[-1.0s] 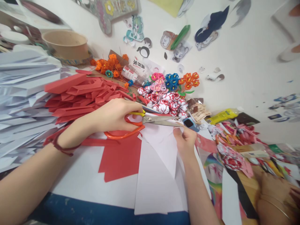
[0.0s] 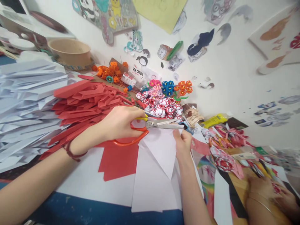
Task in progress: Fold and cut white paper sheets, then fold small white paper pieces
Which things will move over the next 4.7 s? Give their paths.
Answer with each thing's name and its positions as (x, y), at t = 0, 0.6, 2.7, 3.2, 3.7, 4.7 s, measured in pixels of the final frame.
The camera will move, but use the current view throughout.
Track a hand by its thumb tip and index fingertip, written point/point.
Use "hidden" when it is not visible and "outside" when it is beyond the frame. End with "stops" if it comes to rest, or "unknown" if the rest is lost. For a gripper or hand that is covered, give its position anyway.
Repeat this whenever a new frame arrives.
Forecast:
scissors with orange and yellow handles: (147, 123) (148, 126) (148, 126) (138, 101) (135, 103) (148, 122)
left hand: (140, 129)/(143, 122) (141, 130)/(146, 123) (143, 131)/(145, 124) (141, 110)/(134, 104) (137, 113)/(131, 105) (143, 128)/(144, 121)
right hand: (174, 128)/(169, 130) (175, 130)/(169, 130) (176, 130)/(171, 135) (175, 126)/(176, 137) (178, 122)/(171, 124) (172, 129)/(173, 139)

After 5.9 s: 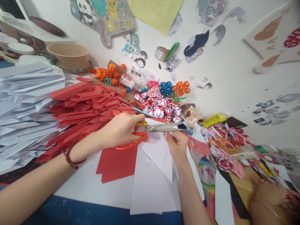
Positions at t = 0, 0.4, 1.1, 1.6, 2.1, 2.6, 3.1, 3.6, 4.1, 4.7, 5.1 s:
scissors with orange and yellow handles: (147, 128) (146, 129) (147, 129) (146, 129) (146, 129) (145, 127) (135, 104) (134, 103) (136, 105) (139, 98) (160, 106)
white paper folded into a triangle: (160, 149) (160, 148) (159, 148) (159, 148) (159, 148) (159, 146) (164, 136) (172, 127) (179, 126) (156, 120) (160, 137)
left hand: (145, 136)/(143, 128) (146, 140)/(141, 129) (147, 141)/(141, 128) (146, 142)/(139, 129) (144, 140)/(138, 129) (145, 138)/(138, 127) (136, 112)/(129, 106) (135, 110)/(128, 108) (145, 113)/(134, 112) (154, 118)/(136, 111) (166, 124)/(155, 109)
right hand: (165, 131)/(174, 144) (165, 132)/(174, 145) (166, 132)/(174, 146) (166, 132)/(176, 145) (164, 132)/(176, 145) (165, 131)/(173, 144) (182, 124)/(181, 136) (195, 123)/(186, 121) (203, 128)/(194, 125) (143, 147)/(143, 135) (168, 132)/(159, 122)

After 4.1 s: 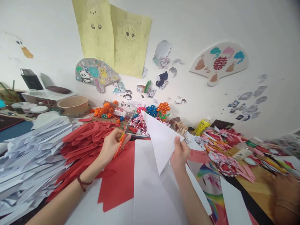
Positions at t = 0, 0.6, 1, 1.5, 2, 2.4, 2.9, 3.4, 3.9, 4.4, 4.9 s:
scissors with orange and yellow handles: (125, 133) (125, 127) (137, 130) (148, 113) (136, 103) (137, 121) (142, 126) stops
white paper folded into a triangle: (162, 140) (140, 140) (145, 153) (150, 146) (171, 138) (169, 138) (173, 140) stops
left hand: (131, 137)/(125, 138) (137, 139)/(125, 137) (143, 141)/(135, 132) (150, 122)/(142, 117) (141, 120)/(131, 102) (139, 131)/(132, 119) (140, 134)/(137, 123) (139, 133)/(137, 125) (139, 134)/(136, 125) (136, 132)/(135, 126) (133, 131)/(135, 126)
right hand: (177, 137)/(173, 137) (135, 165)/(133, 154) (152, 148)/(146, 141) (150, 148)/(150, 151) (163, 143)/(164, 146) (165, 142)/(164, 146) (168, 144)/(167, 137) stops

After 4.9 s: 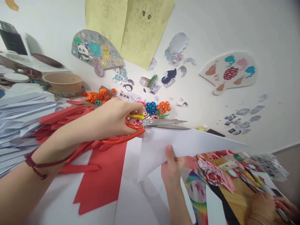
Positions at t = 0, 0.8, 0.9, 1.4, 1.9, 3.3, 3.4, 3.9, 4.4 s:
scissors with orange and yellow handles: (144, 122) (143, 123) (143, 123) (142, 123) (142, 124) (140, 120) (140, 115) (144, 113) hidden
left hand: (133, 125)/(136, 120) (134, 126)/(134, 121) (133, 126)/(133, 121) (132, 125)/(128, 121) (129, 126)/(125, 119) (133, 124)/(124, 117) (136, 122)/(126, 115) (142, 127)/(136, 110) unknown

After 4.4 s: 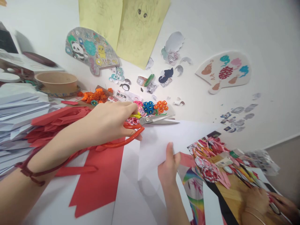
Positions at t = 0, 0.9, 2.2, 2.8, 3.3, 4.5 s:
white paper folded into a triangle: (170, 140) (162, 143) (163, 148) (163, 150) stops
right hand: (170, 143)/(169, 136) (169, 141)/(169, 134) (162, 145)/(169, 135) (161, 146)/(166, 135) (160, 147)/(165, 136) (159, 148)/(164, 137)

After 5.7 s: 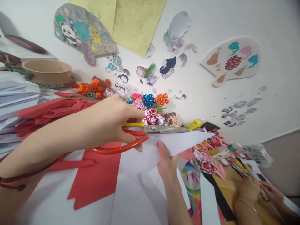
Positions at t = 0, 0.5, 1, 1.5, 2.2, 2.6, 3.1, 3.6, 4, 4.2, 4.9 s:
scissors with orange and yellow handles: (145, 129) (145, 127) (140, 103) (129, 89) (130, 98) (127, 84) (129, 81) (120, 71) (128, 92) (135, 94) (128, 88)
white paper folded into a triangle: (161, 146) (161, 144) (159, 141) (165, 137) (165, 140) (163, 138) (163, 137) (163, 137) (162, 137) (161, 135) (158, 137)
left hand: (126, 127)/(126, 127) (126, 126)/(125, 125) (138, 112)/(126, 107) (123, 94)/(119, 86) (124, 98)/(124, 93) (122, 90)/(119, 79) (125, 85)/(124, 58) (121, 79)/(110, 56) (128, 97)/(123, 87) (129, 100)/(127, 91) (125, 95)/(119, 89)
right hand: (159, 142)/(171, 131) (158, 142)/(164, 132) (164, 137)/(172, 129) (177, 133)/(174, 129) (172, 134)/(168, 130) (171, 134)/(166, 130) (171, 132)/(166, 130) (176, 133)/(171, 132) (174, 132)/(171, 129) (171, 131)/(167, 130) (165, 134)/(163, 132)

